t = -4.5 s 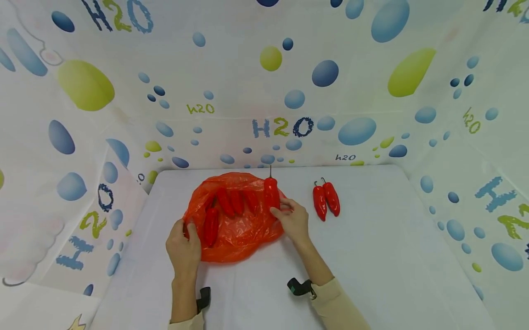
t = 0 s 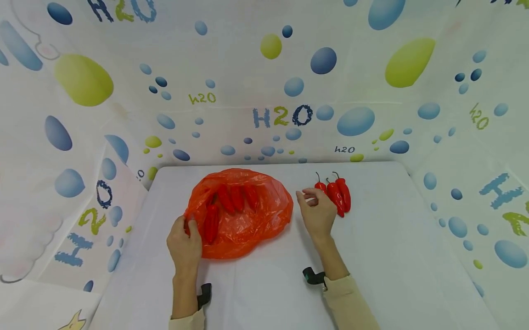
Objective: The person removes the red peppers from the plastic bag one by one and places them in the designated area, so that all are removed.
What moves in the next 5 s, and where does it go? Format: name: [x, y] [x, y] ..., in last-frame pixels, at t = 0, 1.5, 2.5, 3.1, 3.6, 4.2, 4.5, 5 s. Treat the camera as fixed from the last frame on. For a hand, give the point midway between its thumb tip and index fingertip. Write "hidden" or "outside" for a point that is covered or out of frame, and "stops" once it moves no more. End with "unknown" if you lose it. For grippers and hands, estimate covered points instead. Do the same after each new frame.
red pepper: [211, 224] [212, 222] [222, 213] [225, 213] [227, 212] [230, 211] [233, 211] [237, 209]
right hand: [294, 191] [202, 236] [221, 230] [222, 228] [223, 227] [226, 227] [228, 226] [232, 224]

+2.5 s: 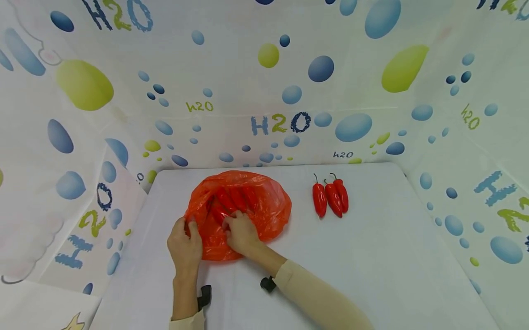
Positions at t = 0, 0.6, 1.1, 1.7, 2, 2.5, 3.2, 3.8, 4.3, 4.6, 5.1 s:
red pepper: [221, 214] [223, 214] [226, 214] [229, 212] [231, 212] [236, 211] [243, 209] [250, 209] [257, 205] [263, 204] [276, 200]
right hand: [220, 231] [221, 230] [222, 229] [224, 228] [226, 227] [231, 225] [237, 223] [243, 222] [248, 219] [255, 217] [267, 211]

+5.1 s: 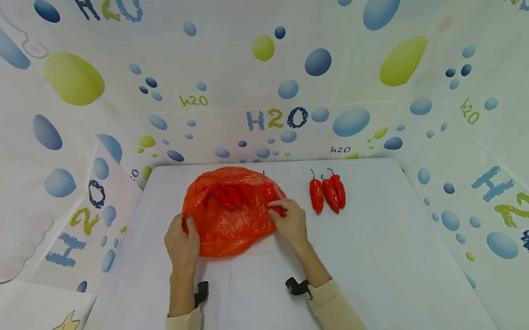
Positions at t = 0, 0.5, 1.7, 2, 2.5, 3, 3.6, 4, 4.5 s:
red pepper: [272, 197] [279, 195] [302, 195] [305, 195] [309, 195] [312, 196] stops
right hand: [263, 208] [271, 205] [291, 203] [294, 203] [298, 204] [303, 202] [304, 199] [299, 194] [277, 191]

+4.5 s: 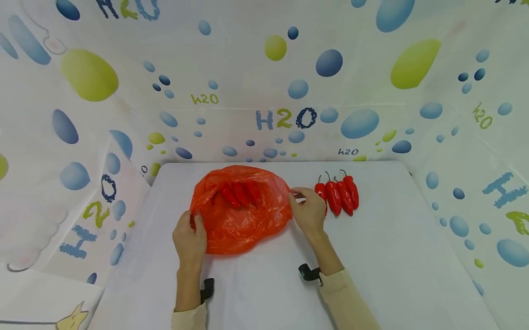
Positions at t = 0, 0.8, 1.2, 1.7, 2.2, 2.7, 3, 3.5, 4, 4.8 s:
right hand: [284, 191] [255, 195] [250, 195] [251, 197] [250, 196] [251, 198] [251, 199] [252, 196] [252, 198] [254, 202]

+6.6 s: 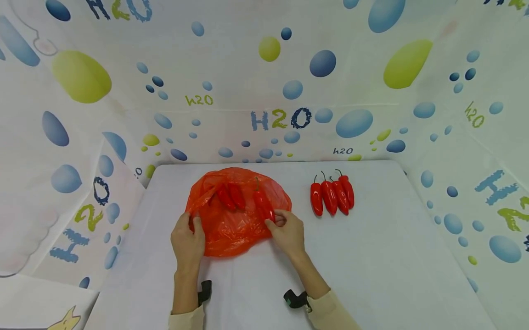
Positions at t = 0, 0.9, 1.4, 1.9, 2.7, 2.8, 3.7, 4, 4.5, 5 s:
red pepper: [264, 207] [291, 202] [304, 202] [313, 201] [329, 203] [332, 204] [350, 209] [354, 210] [357, 212] [358, 214]
right hand: [263, 216] [288, 213] [301, 213] [310, 213] [327, 215] [329, 215] [348, 219] [352, 220] [355, 223] [357, 225]

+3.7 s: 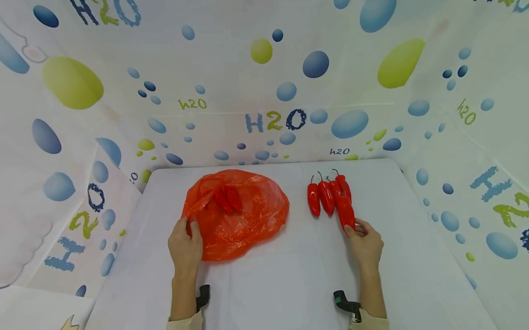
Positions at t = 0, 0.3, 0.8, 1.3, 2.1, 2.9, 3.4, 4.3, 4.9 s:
red pepper: [345, 214] [349, 214] [352, 217] [354, 218] stops
right hand: [345, 222] [349, 222] [352, 225] [354, 227] [357, 226] [335, 212] [299, 200] [264, 196] [242, 199]

